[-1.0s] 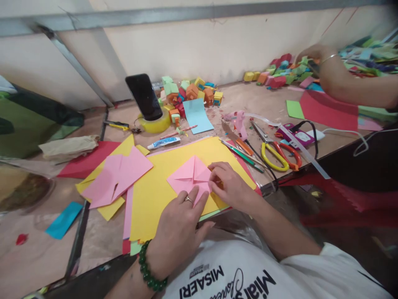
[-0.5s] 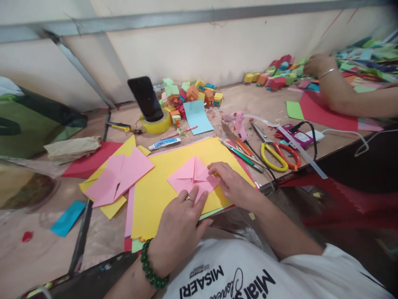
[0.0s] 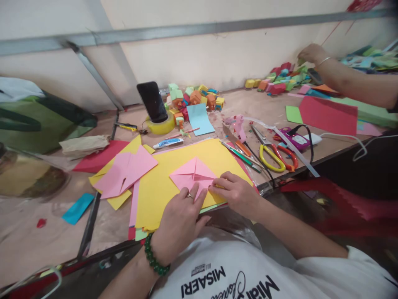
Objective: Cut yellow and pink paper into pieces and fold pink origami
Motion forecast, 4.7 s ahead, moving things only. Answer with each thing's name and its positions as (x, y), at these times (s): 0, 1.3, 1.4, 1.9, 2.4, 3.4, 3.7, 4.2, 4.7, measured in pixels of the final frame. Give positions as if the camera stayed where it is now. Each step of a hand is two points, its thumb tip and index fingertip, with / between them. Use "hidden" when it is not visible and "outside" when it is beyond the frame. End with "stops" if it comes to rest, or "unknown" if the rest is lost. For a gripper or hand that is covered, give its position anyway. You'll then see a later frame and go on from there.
left hand: (203, 215)/(205, 191) (191, 222)/(196, 209) (191, 222)/(196, 208) (191, 221)/(195, 211) (192, 215)/(193, 214) (206, 202)/(200, 179) (203, 201)/(200, 191) (187, 188)/(188, 175) (181, 182)/(179, 178)
right hand: (215, 191)/(209, 191) (208, 186)/(212, 167) (210, 184)/(212, 166) (212, 183)/(211, 159) (216, 183)/(209, 167) (212, 189)/(206, 179) (211, 188)/(206, 185) (211, 180)/(208, 182) (210, 182)/(207, 185)

